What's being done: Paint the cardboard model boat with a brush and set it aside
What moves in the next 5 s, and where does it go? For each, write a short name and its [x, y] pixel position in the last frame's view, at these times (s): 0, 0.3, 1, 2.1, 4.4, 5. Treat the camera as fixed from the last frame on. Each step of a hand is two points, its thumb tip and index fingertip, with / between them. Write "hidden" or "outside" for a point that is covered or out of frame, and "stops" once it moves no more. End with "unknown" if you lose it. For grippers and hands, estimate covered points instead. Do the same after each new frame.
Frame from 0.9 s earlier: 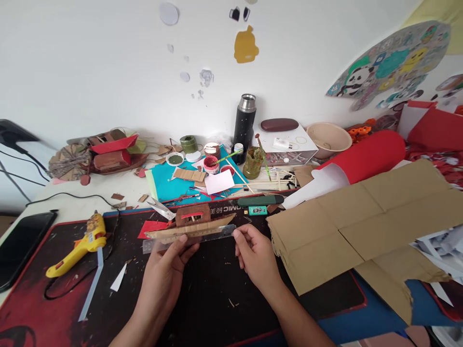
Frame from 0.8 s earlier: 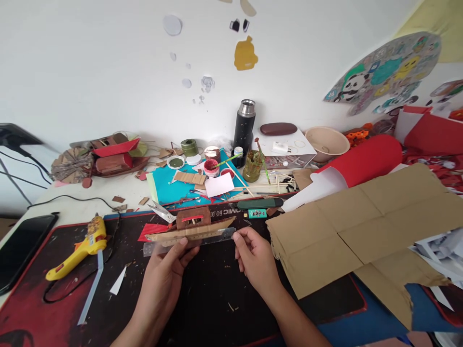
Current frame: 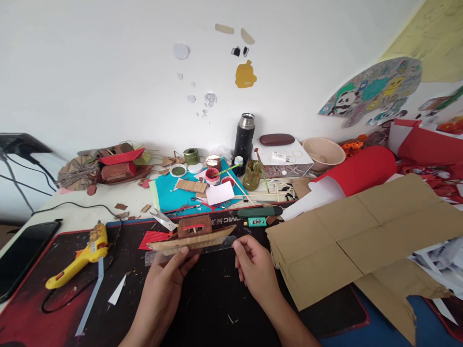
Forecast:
green-handled paintbrush: [262, 171] [262, 171] [262, 171] [262, 171] [252, 208] [232, 213]
left hand: [191, 243]/[181, 240] [194, 249]/[182, 238] [189, 243]/[182, 238] [187, 248]/[181, 238] [179, 247]/[180, 242] [186, 249]/[180, 237]
right hand: [231, 239]/[233, 253] [231, 239]/[232, 251] [231, 238]/[233, 253] [270, 213]/[268, 215] [256, 215]/[245, 219] [245, 224]/[234, 212]

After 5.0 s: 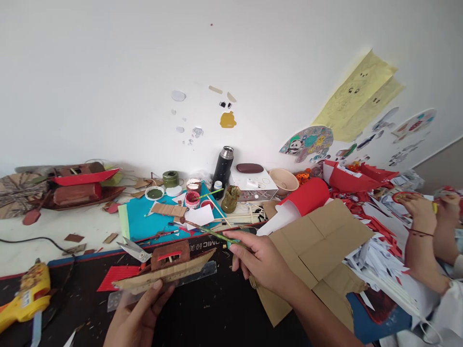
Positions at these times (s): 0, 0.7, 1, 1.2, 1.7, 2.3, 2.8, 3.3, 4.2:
green-handled paintbrush: [217, 235] [240, 222] [237, 228] [236, 234] [230, 229] [226, 231] [221, 244] [220, 236] [224, 212]
right hand: [229, 245]/[217, 234] [260, 206]/[244, 215] [262, 206]/[249, 220] [269, 203]/[258, 220] [263, 199]/[246, 215] [245, 207]/[239, 223] [245, 209]/[241, 235] [248, 210]/[237, 233] [242, 186]/[237, 207]

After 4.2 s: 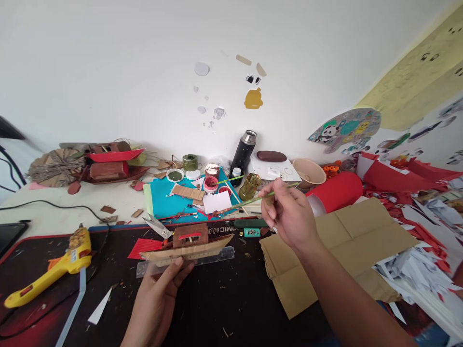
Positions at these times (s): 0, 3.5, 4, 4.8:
green-handled paintbrush: [250, 201] [220, 160] [222, 161] [237, 159]
right hand: [273, 174]/[262, 197] [220, 146]/[220, 160] [225, 147]/[224, 160] [233, 145]/[228, 164]

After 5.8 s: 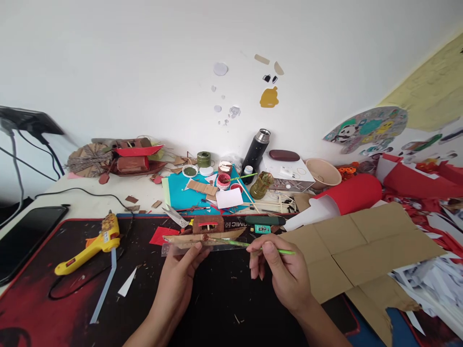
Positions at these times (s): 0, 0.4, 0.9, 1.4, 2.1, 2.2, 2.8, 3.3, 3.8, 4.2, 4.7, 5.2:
green-handled paintbrush: [247, 246] [249, 245] [270, 246] [263, 249] [276, 246] [279, 246] [267, 246] [278, 244] [283, 243] [266, 249] [280, 244] [277, 243]
left hand: [202, 239]/[196, 231] [203, 239]/[194, 232] [205, 238]/[195, 233] [206, 238]/[196, 232] [204, 239]/[194, 235] [204, 239]/[194, 235] [204, 239]/[194, 236] [206, 241]/[193, 240] [204, 240]/[194, 238] stops
right hand: [264, 239]/[246, 253] [262, 239]/[247, 252] [284, 239]/[266, 250] [276, 244]/[256, 255] [292, 240]/[273, 250] [295, 239]/[277, 249] [283, 239]/[265, 250] [297, 237]/[279, 247] [305, 238]/[285, 247] [283, 244]/[266, 255] [300, 240]/[283, 250] [295, 237]/[278, 247]

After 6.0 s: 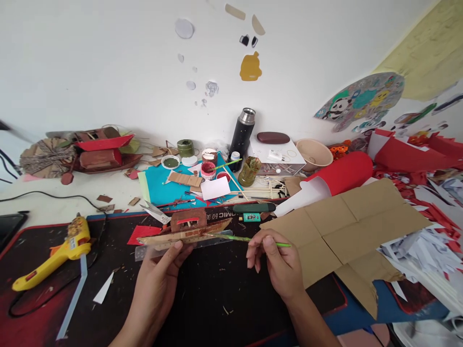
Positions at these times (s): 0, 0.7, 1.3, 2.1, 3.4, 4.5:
green-handled paintbrush: [247, 240] [225, 241] [225, 240] [203, 245] [185, 246] [192, 248]
right hand: [265, 234]/[250, 247] [240, 233]/[225, 247] [241, 233]/[228, 245] [217, 240]/[203, 253] [196, 245]/[181, 260] [203, 247]/[188, 262]

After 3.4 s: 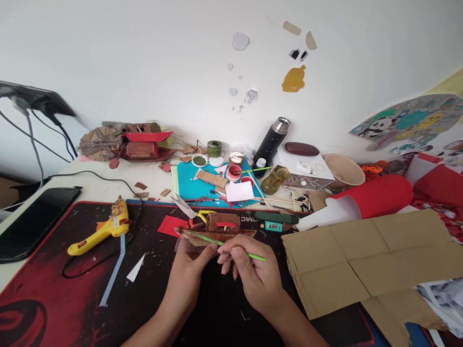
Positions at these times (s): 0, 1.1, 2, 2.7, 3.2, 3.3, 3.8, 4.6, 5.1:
green-handled paintbrush: [221, 244] [227, 247] [231, 249] [255, 252] [250, 253] [247, 252] [241, 245] [232, 245] [221, 242]
right hand: [233, 244]/[215, 256] [240, 248]/[221, 259] [243, 248]/[225, 259] [272, 252]/[254, 260] [265, 254]/[247, 263] [261, 253]/[242, 262] [255, 244]/[235, 253] [246, 244]/[226, 255] [231, 239]/[213, 252]

